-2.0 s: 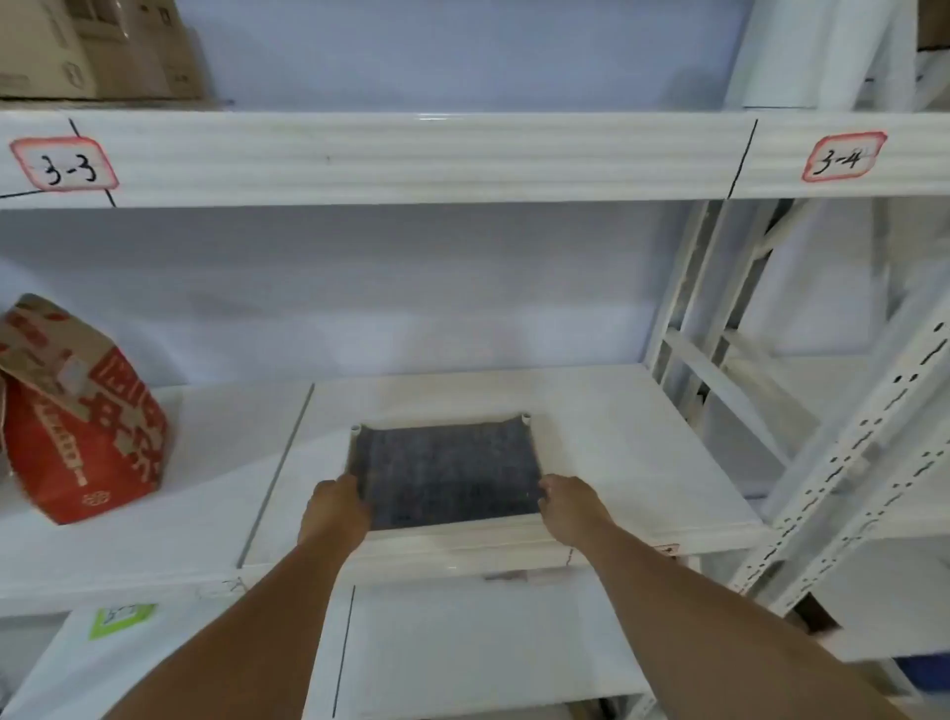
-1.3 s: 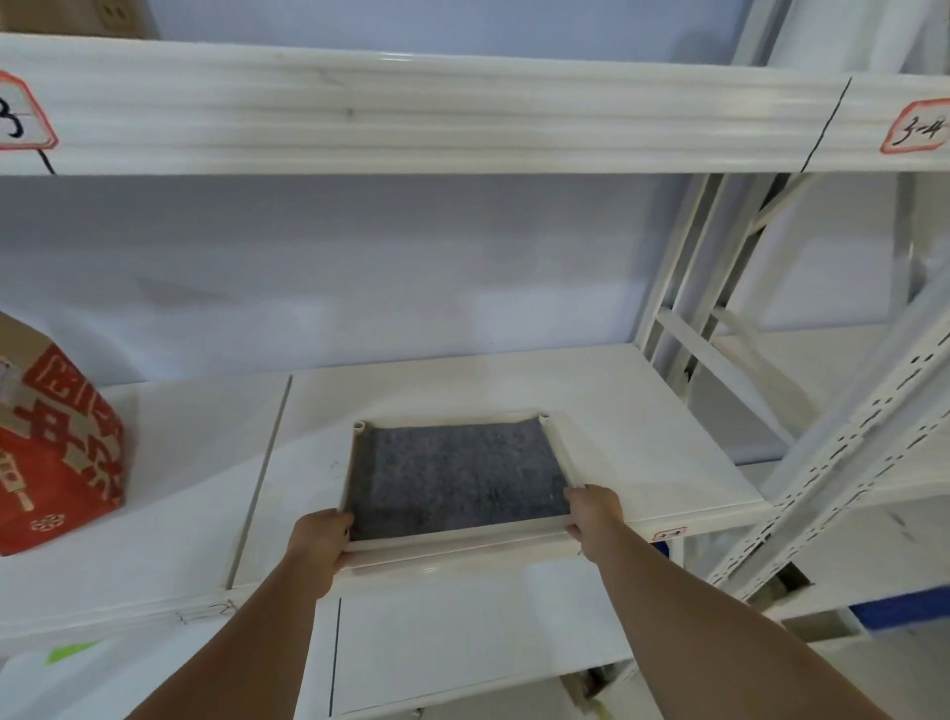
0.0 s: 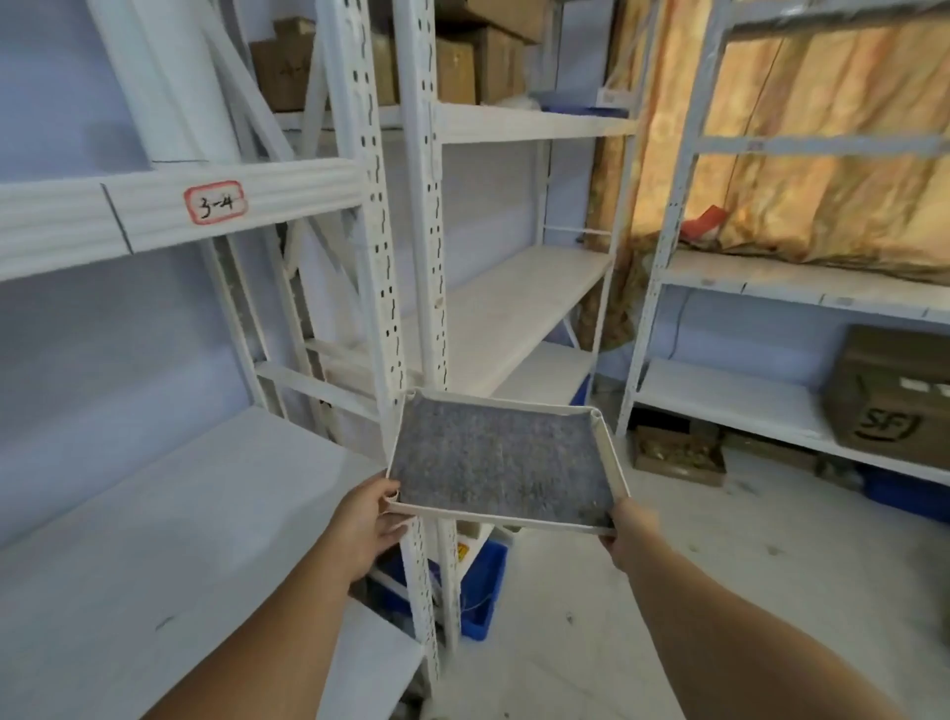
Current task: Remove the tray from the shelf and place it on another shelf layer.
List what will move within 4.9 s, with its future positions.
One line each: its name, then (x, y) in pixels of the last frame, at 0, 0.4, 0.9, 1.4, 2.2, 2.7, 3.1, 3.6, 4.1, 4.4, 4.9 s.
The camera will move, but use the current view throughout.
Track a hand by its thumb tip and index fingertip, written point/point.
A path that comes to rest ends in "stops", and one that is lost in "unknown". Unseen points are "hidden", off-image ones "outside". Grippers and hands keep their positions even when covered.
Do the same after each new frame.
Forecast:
white tray with gray liner: (502, 462) (670, 406) (826, 384) (834, 308) (911, 246) outside outside outside outside outside outside
left hand: (399, 486)/(405, 481) (561, 416)/(559, 407) (697, 396)/(703, 395) (745, 323)/(739, 316) (812, 257)/(818, 253) (891, 239)/(901, 232) (908, 192)/(909, 188) (925, 145)/(918, 144) (935, 120)/(933, 121) (929, 118)/(931, 122) (920, 121)/(907, 129)
right hand: (614, 511)/(611, 508) (760, 456)/(751, 451) (935, 460)/(928, 447) (934, 357)/(939, 359) outside outside outside outside outside outside outside

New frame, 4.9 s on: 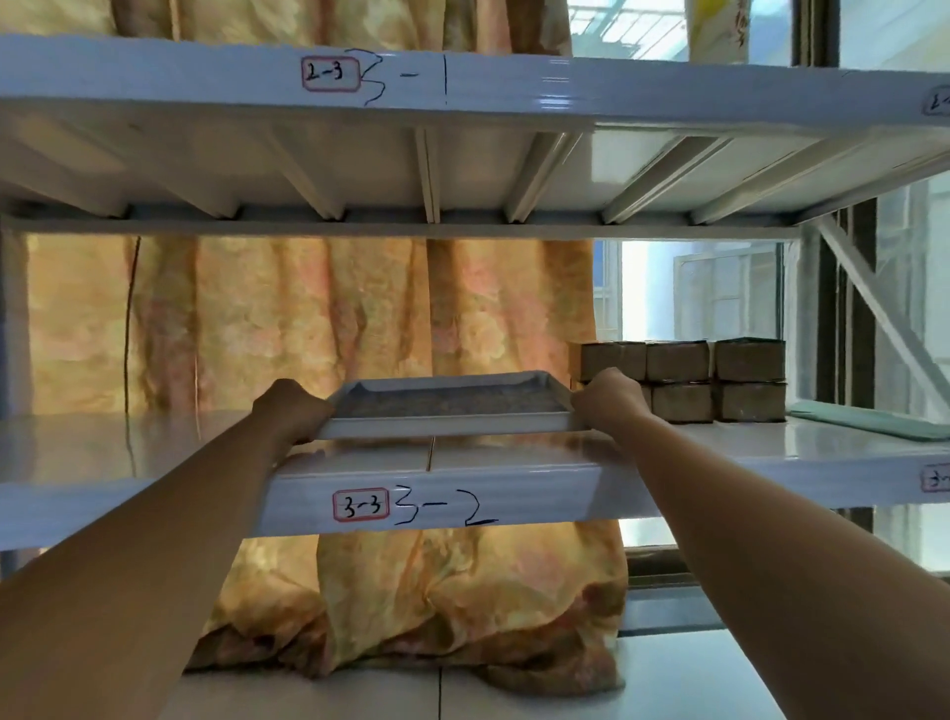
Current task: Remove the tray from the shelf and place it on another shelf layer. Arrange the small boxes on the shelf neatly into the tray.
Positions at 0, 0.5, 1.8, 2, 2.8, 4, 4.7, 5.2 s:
white tray with gray liner: (445, 404) (461, 420) (448, 433) stops
small brown cardboard box: (610, 359) (610, 359) (610, 359) (610, 359) (617, 366) (547, 358) (444, 372) (397, 398)
small brown cardboard box: (677, 361) (677, 361) (677, 361) (676, 362) (671, 367) (665, 364) (573, 364) (497, 388)
left hand: (340, 407)/(320, 425) (352, 423)/(340, 430) (502, 354)/(499, 350) (568, 329)/(561, 326) (659, 325)/(609, 340) (587, 330)/(541, 315) (491, 341)/(453, 340) (439, 368)/(397, 360)
right hand: (575, 391)/(593, 402) (579, 409)/(596, 417) (602, 356)/(603, 373) (641, 313)/(634, 297) (657, 333)/(647, 339) (620, 336)/(650, 327) (542, 345)/(564, 336) (470, 367)/(489, 356)

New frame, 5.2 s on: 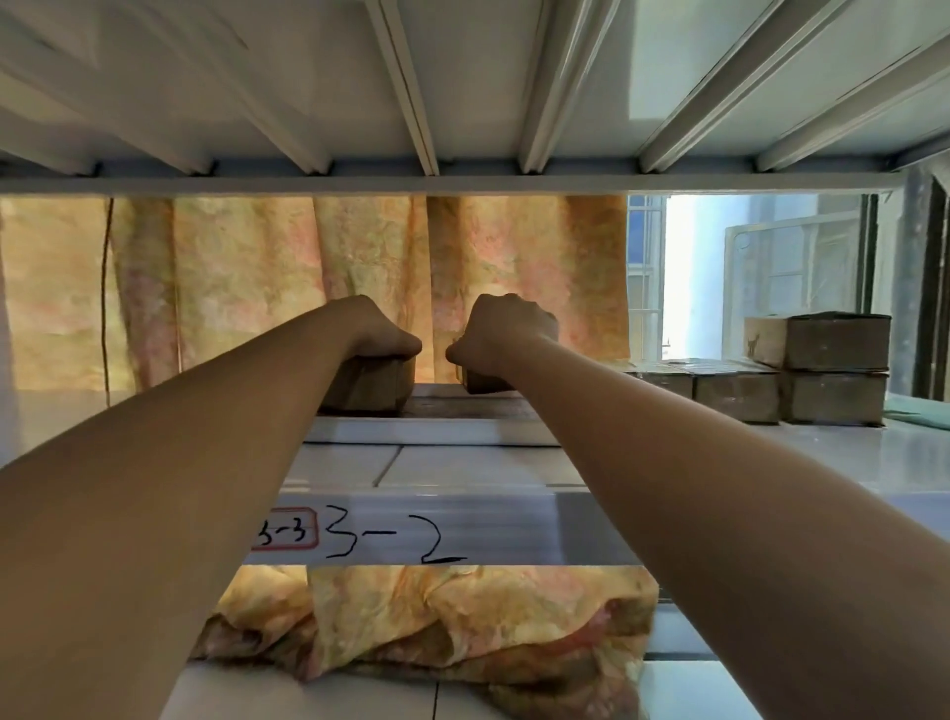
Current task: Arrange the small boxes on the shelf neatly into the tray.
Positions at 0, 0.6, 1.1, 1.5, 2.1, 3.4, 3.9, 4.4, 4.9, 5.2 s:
small brown cardboard box: (371, 383) (367, 397) (357, 397) (357, 392) (355, 393) (363, 390) stops
small brown cardboard box: (490, 374) (457, 397) (440, 398) (440, 395) (434, 394) (444, 390) stops
small brown cardboard box: (662, 380) (662, 380) (662, 380) (662, 380) (662, 380) (662, 380) (657, 396) (655, 396) (661, 396) (668, 361)
left hand: (419, 347)/(373, 337) (413, 359)/(370, 368) (384, 400)/(372, 365) (356, 409)/(369, 360) (394, 413)/(376, 357) (687, 333)/(644, 322) (681, 358)/(655, 362) (691, 366)/(643, 351) (689, 372)/(649, 361) (700, 323)/(652, 319)
right hand: (458, 347)/(482, 333) (429, 359)/(460, 355) (390, 353)/(441, 359) (416, 348)/(452, 369) (415, 349)/(450, 365) (784, 297)/(791, 279) (754, 329)/(784, 305) (761, 331)/(782, 321) (761, 338)/(784, 323) (771, 325)/(797, 304)

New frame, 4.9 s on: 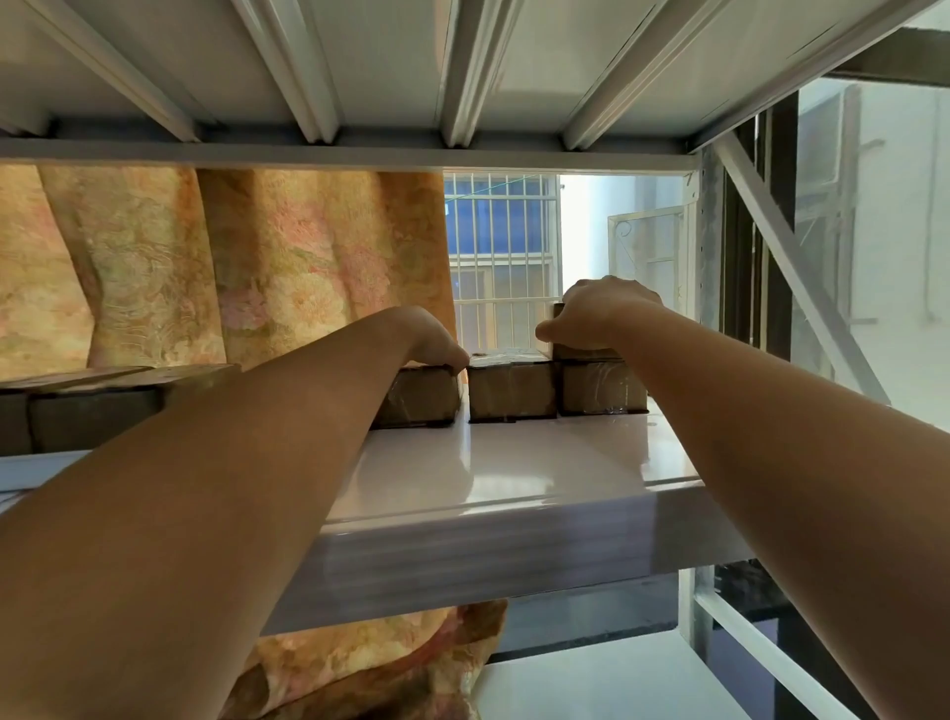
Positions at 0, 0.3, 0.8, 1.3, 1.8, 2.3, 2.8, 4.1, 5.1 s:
small brown cardboard box: (591, 337) (581, 314) (506, 274) (344, 325) (238, 394) (232, 405) (226, 405) (239, 402) (239, 402)
small brown cardboard box: (419, 396) (423, 356) (373, 330) (240, 306) (134, 315) (111, 339) (87, 352) (88, 341) (88, 341)
left hand: (459, 366)/(432, 356) (465, 312)/(429, 308) (415, 287)/(387, 277) (274, 256)/(232, 248) (162, 268)/(114, 263) (121, 295)/(68, 287) (102, 301)/(45, 298) (160, 290)/(135, 251) (521, 359)/(530, 350)
right hand: (537, 324)/(569, 308) (544, 310)/(576, 287) (465, 272)/(505, 236) (302, 294)/(351, 308) (185, 362)/(249, 355) (206, 349)/(261, 385) (194, 342)/(259, 388) (205, 291)/(271, 327) (538, 350)/(567, 360)

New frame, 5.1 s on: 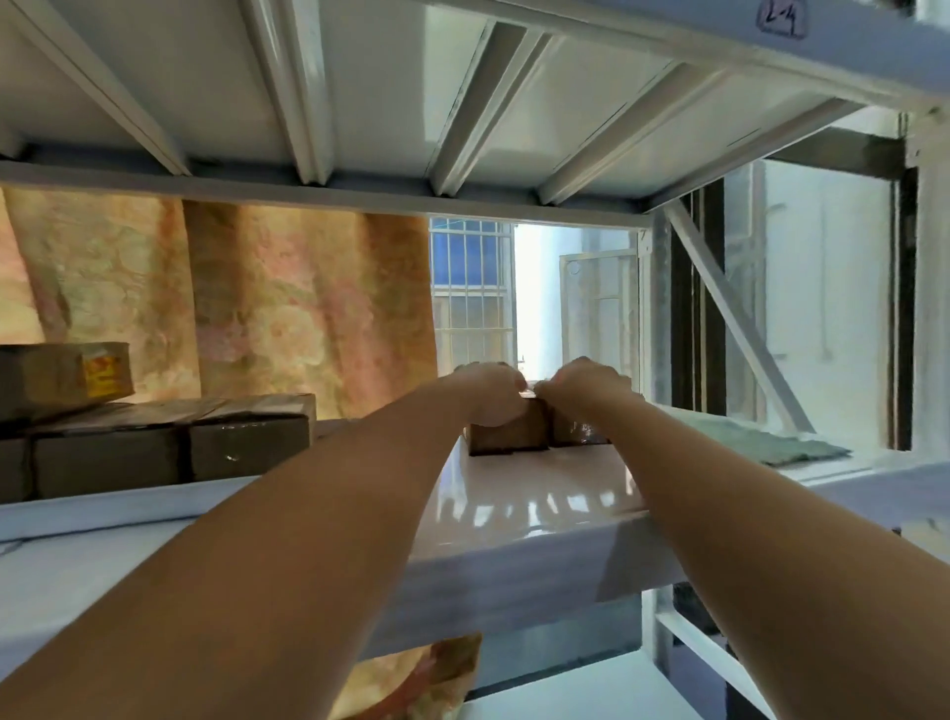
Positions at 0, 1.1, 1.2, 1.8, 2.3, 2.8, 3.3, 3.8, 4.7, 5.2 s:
small brown cardboard box: (508, 425) (515, 422) (514, 422) (507, 367) (503, 326) (483, 362) (324, 333) (130, 360) (106, 387) (106, 391)
small brown cardboard box: (579, 423) (577, 422) (574, 418) (565, 379) (551, 376) (549, 343) (455, 343) (286, 337) (253, 364) (251, 381)
left hand: (519, 395)/(522, 386) (550, 391)/(518, 393) (548, 396)/(505, 381) (533, 344)/(484, 312) (514, 283)/(460, 309) (505, 310)/(442, 327) (383, 290)/(325, 271) (238, 315)/(181, 293) (178, 297)/(111, 329) (175, 345)/(102, 375)
right hand: (529, 386)/(552, 395) (541, 413)/(566, 386) (549, 412)/(574, 380) (555, 381)/(591, 353) (518, 380)/(563, 341) (519, 370)/(558, 320) (432, 342)/(481, 307) (243, 327)/(313, 297) (191, 343)/(278, 327) (196, 336)/(258, 346)

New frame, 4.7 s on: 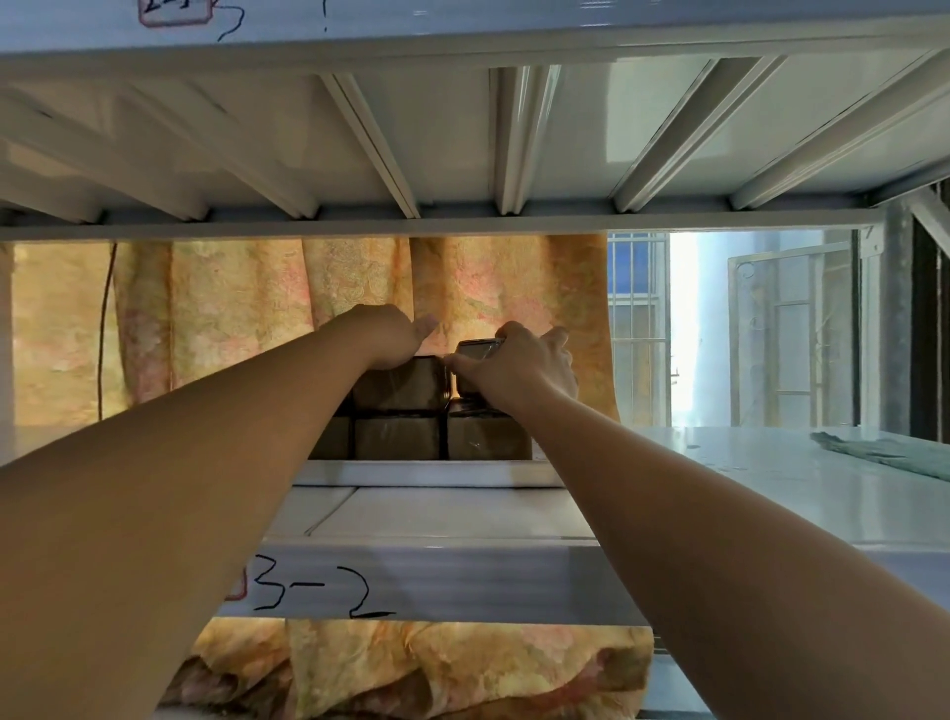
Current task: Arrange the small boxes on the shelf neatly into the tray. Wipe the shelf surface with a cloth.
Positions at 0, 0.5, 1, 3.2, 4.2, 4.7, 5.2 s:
green cloth: (889, 453) (889, 453) (889, 453) outside (700, 476) (690, 485) (672, 477)
left hand: (437, 316)/(386, 340) (438, 353)/(382, 374) (440, 352)/(433, 317) (839, 424)/(823, 433) (616, 423)/(623, 430) (576, 442)/(599, 444) (558, 436)/(577, 441)
right hand: (449, 352)/(500, 339) (455, 347)/(488, 355) (455, 367)/(482, 352) (937, 468)/(937, 477) (657, 454)/(672, 455) (610, 458)/(611, 463) (593, 451)/(606, 456)

